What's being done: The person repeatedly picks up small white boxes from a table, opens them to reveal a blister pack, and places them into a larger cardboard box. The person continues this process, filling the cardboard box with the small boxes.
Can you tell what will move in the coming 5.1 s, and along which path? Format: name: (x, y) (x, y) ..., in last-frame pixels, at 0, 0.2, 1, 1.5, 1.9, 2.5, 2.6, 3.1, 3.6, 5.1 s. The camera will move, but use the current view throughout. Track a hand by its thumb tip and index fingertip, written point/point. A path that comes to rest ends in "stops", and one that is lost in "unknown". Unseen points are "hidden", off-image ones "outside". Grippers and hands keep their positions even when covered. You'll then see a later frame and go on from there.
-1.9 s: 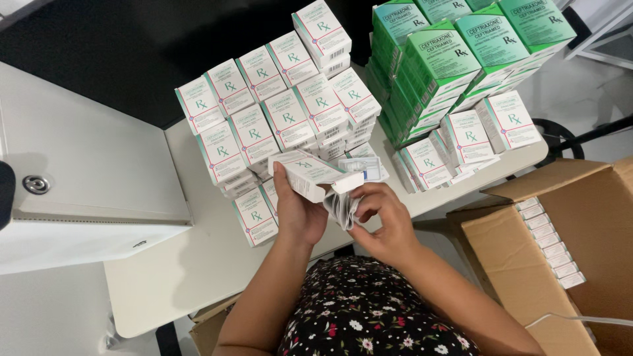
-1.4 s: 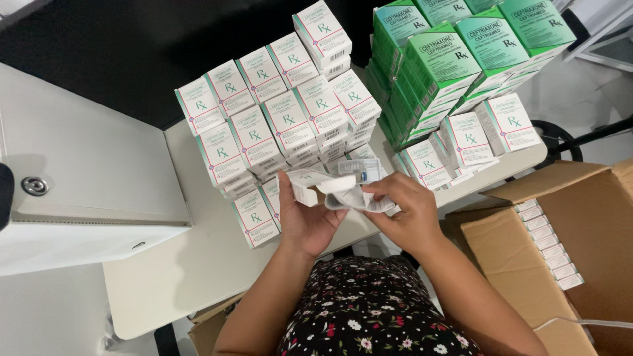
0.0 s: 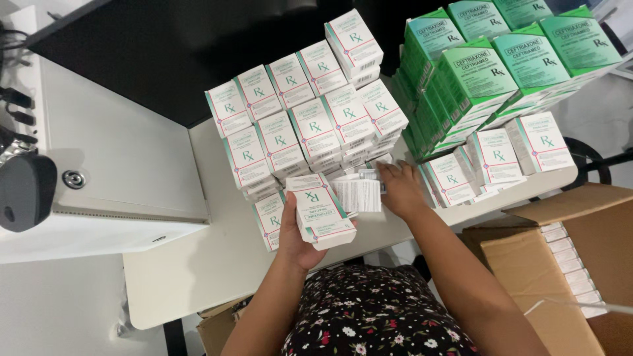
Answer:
white Rx medicine box: (319, 211) (323, 209) (353, 221) (362, 225) (369, 209) (381, 197) (393, 203) (401, 216) (398, 213) (412, 207)
folded paper leaflet: (357, 195) (360, 192) (388, 206) (396, 203) (411, 202) (451, 241) (440, 240) (439, 217) (429, 226) hidden
plastic blister tray with vial: (368, 175) (383, 188) (387, 189) (409, 199) (428, 201) (463, 228) (455, 228) (458, 212) (442, 224) (416, 211)
left hand: (285, 194)/(322, 184) (292, 193)/(328, 184) (327, 201)/(361, 190) (337, 206)/(370, 192) (338, 189)/(378, 182) (353, 178)/(401, 194) (361, 180)/(409, 197) (373, 195)/(418, 214) (376, 195)/(417, 209) (377, 192)/(433, 207)
right hand: (382, 195)/(378, 162) (385, 205)/(379, 172) (398, 227)/(389, 170) (395, 207)/(430, 164) (418, 207)/(433, 179) (458, 244)/(473, 218) (454, 245)/(466, 219) (453, 223)/(475, 207) (448, 242)/(455, 221) (407, 230)/(435, 181)

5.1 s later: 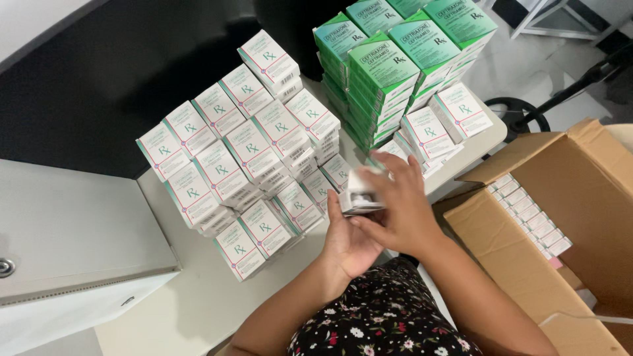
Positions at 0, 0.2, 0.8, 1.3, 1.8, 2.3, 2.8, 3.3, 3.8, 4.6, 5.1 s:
white Rx medicine box: (360, 198) (373, 200) (407, 189) (468, 204) (520, 221) (529, 214) (551, 214) (573, 219) (577, 222) (565, 226) (560, 229)
left hand: (327, 192)/(383, 192) (334, 192)/(390, 201) (371, 203)/(429, 235) (461, 223)/(446, 163) (502, 237)/(503, 174) (532, 260)/(515, 170) (546, 248)/(539, 174) (561, 243)/(576, 182) (555, 243)/(584, 186) (546, 248)/(582, 195) (546, 255)/(578, 206)
right hand: (359, 222)/(368, 169) (372, 213)/(381, 167) (415, 179)/(421, 164) (516, 185)/(478, 175) (558, 213)/(541, 195) (567, 212)/(547, 191) (586, 222)/(572, 196) (611, 216)/(598, 194) (624, 221)/(597, 202) (588, 223)/(596, 219) (581, 228)/(580, 222)

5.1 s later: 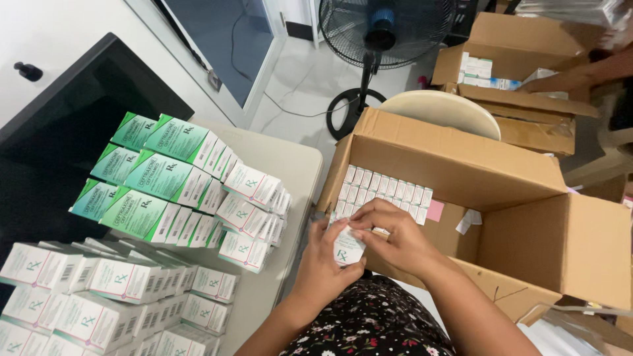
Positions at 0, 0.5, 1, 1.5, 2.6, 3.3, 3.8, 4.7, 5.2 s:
white Rx medicine box: (347, 243) (349, 243) (354, 239) (353, 233) (441, 181) (416, 241) (412, 235) hidden hidden
white Rx medicine box: (251, 184) (251, 184) (251, 184) (251, 184) (251, 184) (251, 184) (251, 184) (251, 184) (229, 219)
left hand: (361, 262)/(344, 220) (362, 262)/(338, 219) (368, 261)/(331, 212) (370, 254)/(336, 206) (349, 221)/(346, 197) (355, 241)/(351, 223) (359, 252)/(354, 235) (253, 300)/(245, 295) (240, 315)/(213, 292)
right hand: (356, 235)/(354, 229) (354, 239)/(351, 225) (350, 238)/(348, 219) (351, 234)/(361, 214) (444, 191)/(448, 176) (415, 241)/(424, 241) (409, 230)/(417, 228) (297, 191)/(302, 169) (237, 246)/(239, 199)

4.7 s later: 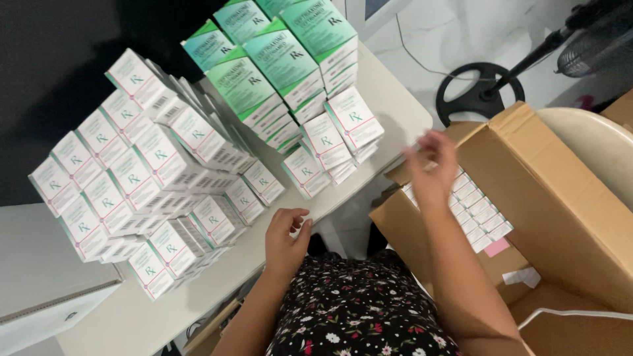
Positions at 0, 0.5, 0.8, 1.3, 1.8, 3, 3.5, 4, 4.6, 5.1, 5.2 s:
white Rx medicine box: (354, 117) (342, 138) (286, 190) (263, 225) (248, 231) (227, 232) (199, 231) (203, 213) stops
plastic blister tray with vial: hidden hidden hidden hidden hidden hidden (208, 254) (184, 278) (199, 294) (205, 292) (204, 286)
left hand: (310, 221)/(306, 212) (297, 228)/(282, 192) (293, 232)/(253, 181) (256, 254)/(226, 219) (232, 253)/(214, 224) (223, 245)/(194, 244) (153, 258)/(168, 206) (132, 234)/(170, 194) (128, 237)/(175, 194) (132, 236)/(177, 197) (141, 231)/(181, 197)
right hand: (405, 152)/(427, 134) (333, 170)/(367, 129) (289, 237)/(292, 201) (263, 229)/(257, 196) (256, 244)/(252, 218) (236, 242)/(233, 222) (205, 253)/(192, 253) (201, 279)/(193, 283) (210, 295)/(209, 306) (215, 290)/(214, 304) (216, 286)/(214, 296)

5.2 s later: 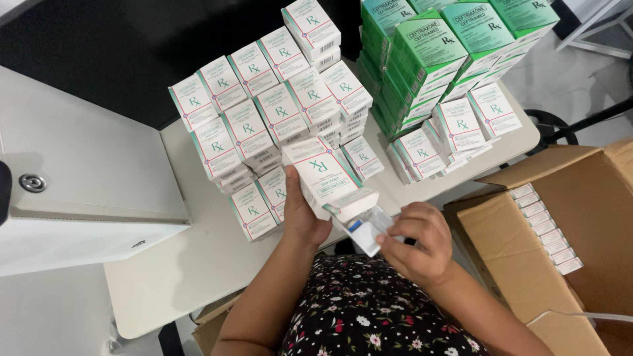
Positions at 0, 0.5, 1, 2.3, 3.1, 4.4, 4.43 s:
white Rx medicine box: (324, 176) (359, 196) (368, 192) (404, 197) (591, 283) (512, 299) (513, 298)
plastic blister tray with vial: (368, 228) (366, 205) (367, 201) hidden hidden hidden hidden
left hand: (287, 169)/(319, 150) (326, 178)/(365, 178) (333, 179)/(378, 182) (374, 184)/(405, 194) (487, 210)/(489, 214) (481, 222)/(480, 226) (480, 223)/(480, 226)
right hand: (375, 233)/(385, 238) (375, 204)/(382, 199) (390, 210)/(398, 186) (402, 210)/(410, 200) (587, 281)/(609, 277) (500, 295)/(516, 296) (500, 294)/(517, 295)

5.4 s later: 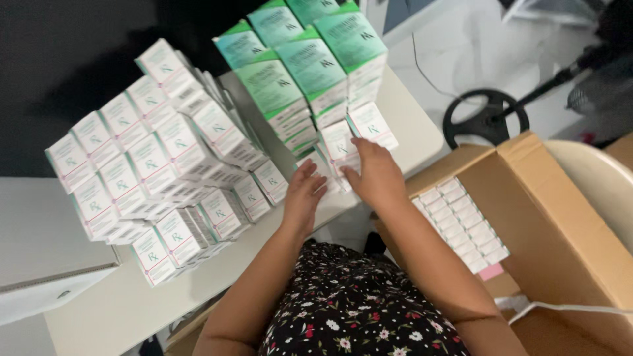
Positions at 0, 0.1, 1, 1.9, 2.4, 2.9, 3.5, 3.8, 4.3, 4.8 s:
white Rx medicine box: (340, 142) (337, 143) (281, 181) (196, 218) (197, 213) (219, 207) (210, 214) (224, 209) (234, 212) (274, 214)
left hand: (315, 177)/(311, 162) (320, 173)/(315, 158) (262, 204)/(245, 167) (170, 249)/(143, 213) (176, 236)/(144, 208) (186, 233)/(171, 198) (190, 236)/(171, 200) (204, 238)/(173, 202) (226, 240)/(186, 206) (266, 234)/(247, 202)
right hand: (343, 168)/(354, 138) (331, 177)/(343, 141) (274, 173)/(273, 145) (186, 221)/(179, 202) (204, 216)/(191, 214) (226, 209)/(231, 207) (231, 199)/(237, 198) (215, 211)/(219, 200) (230, 229)/(228, 195) (278, 222)/(276, 198)

